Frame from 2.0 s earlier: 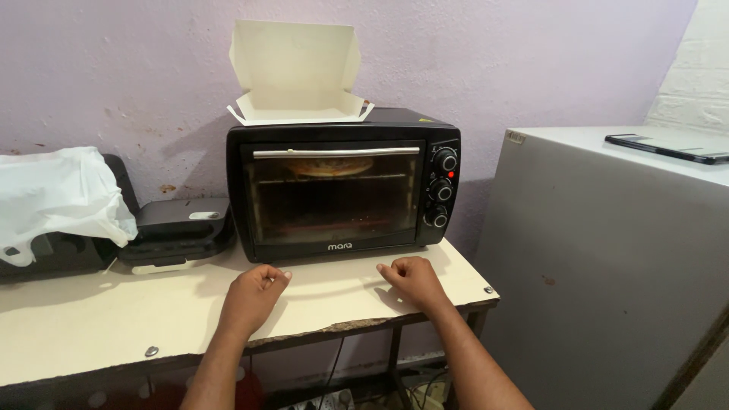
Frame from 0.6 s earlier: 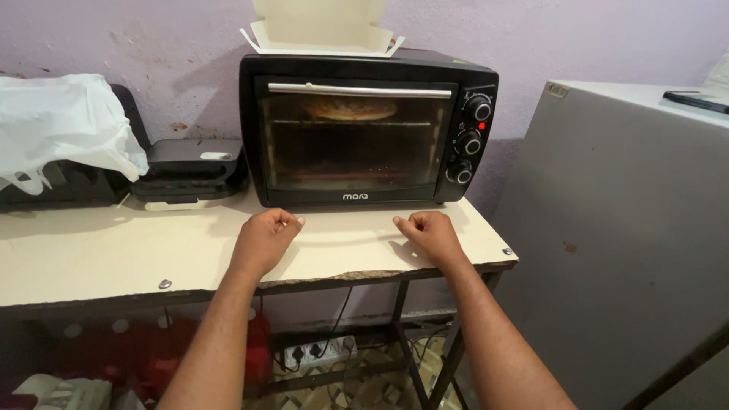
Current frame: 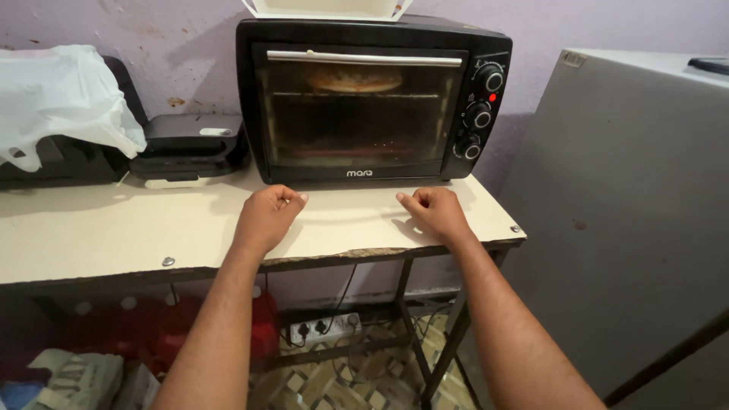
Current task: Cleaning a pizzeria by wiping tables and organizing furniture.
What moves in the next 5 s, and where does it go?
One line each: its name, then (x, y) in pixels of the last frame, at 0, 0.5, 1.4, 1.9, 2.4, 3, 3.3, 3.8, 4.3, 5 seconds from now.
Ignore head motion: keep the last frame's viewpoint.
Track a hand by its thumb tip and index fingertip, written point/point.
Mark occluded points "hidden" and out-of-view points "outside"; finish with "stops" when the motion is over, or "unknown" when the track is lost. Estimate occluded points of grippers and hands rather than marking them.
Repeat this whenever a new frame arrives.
left hand: (306, 198)/(299, 208) (311, 198)/(303, 204) (323, 224)/(314, 213) (319, 225)/(312, 215) stops
right hand: (402, 196)/(421, 216) (386, 216)/(395, 198) (390, 214)/(393, 206) stops

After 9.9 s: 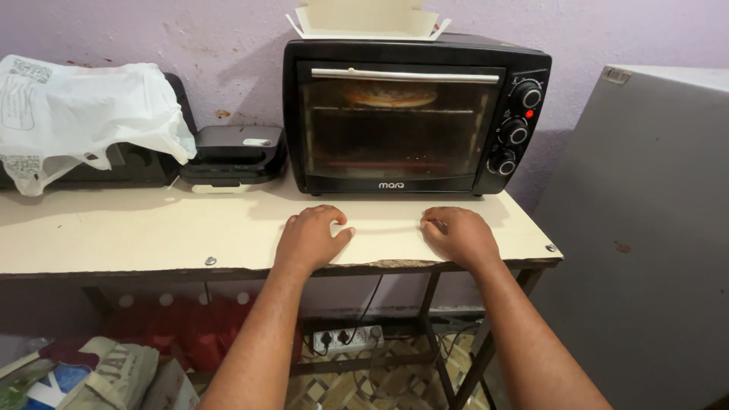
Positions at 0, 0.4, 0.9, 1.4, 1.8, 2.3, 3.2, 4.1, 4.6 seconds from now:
left hand: (350, 231)/(340, 224) (350, 231)/(340, 224) (349, 232)/(340, 224) (348, 232)/(337, 226) (347, 232)/(337, 226) (349, 231)/(340, 224) (311, 191)/(307, 190) unknown
right hand: (424, 225)/(425, 219) (424, 224)/(424, 219) (423, 225)/(424, 220) (420, 225)/(422, 220) (419, 225)/(421, 222) (423, 224)/(423, 221) (369, 207)/(366, 198) unknown

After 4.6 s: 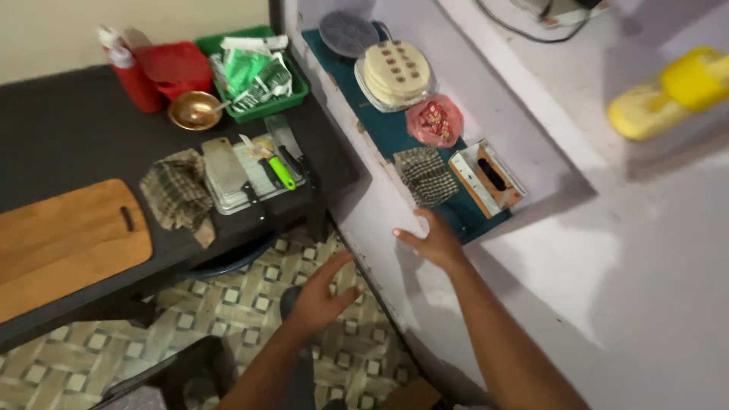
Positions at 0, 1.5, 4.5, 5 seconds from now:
checked cleaning cloth: (425, 174) outside hidden hidden
left hand: (358, 288)/(351, 255) outside unknown
right hand: (397, 235)/(417, 213) outside unknown

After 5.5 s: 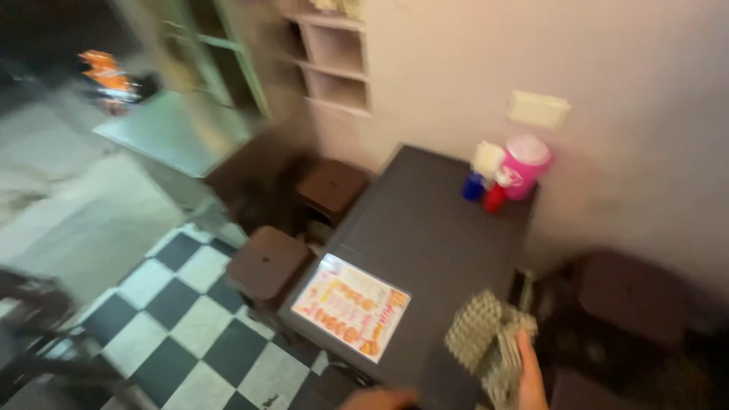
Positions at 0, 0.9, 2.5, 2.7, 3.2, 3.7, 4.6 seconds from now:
checked cleaning cloth: (490, 339) (426, 265) (468, 359) (434, 289) (366, 348) (422, 335) (426, 387)
laminated pizza menu: (351, 306) (353, 292) (352, 337) (353, 300) (363, 274) (379, 224) (379, 222)
left hand: outside/(393, 391) (348, 314)/(364, 291) (336, 345)/(349, 326) (345, 318)/(360, 298) (362, 289)/(376, 270) (379, 238)/(391, 222) (379, 234)/(392, 220)
right hand: (524, 331)/(495, 324) (403, 275)/(421, 261) (440, 346)/(468, 355) (411, 298)/(436, 288) (350, 355)/(376, 352) (377, 328)/(402, 321) (412, 404)/(437, 397)

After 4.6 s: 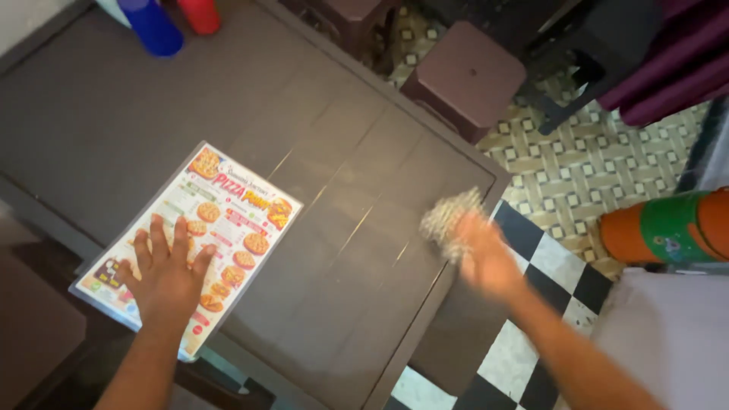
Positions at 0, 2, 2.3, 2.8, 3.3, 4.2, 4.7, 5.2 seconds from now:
checked cleaning cloth: (453, 223) (164, 259) (185, 233) outside (210, 379) (264, 365) (233, 380) outside
laminated pizza menu: (190, 248) (337, 251) stops
brown plastic stool: outside outside outside outside outside outside outside (211, 385)
brown plastic stool: (34, 319) (34, 319) (34, 319) (34, 319) (34, 319) (56, 298) (41, 283) (41, 283)
left hand: (211, 251)/(181, 221) (285, 305)/(286, 291) (261, 296)/(263, 270) outside outside (50, 352)/(97, 339) outside/(122, 390) unknown
right hand: (470, 243)/(469, 213) (189, 277)/(158, 266) (199, 226)/(207, 238) outside outside/(219, 378) (248, 401)/(269, 357) outside/(246, 374) outside

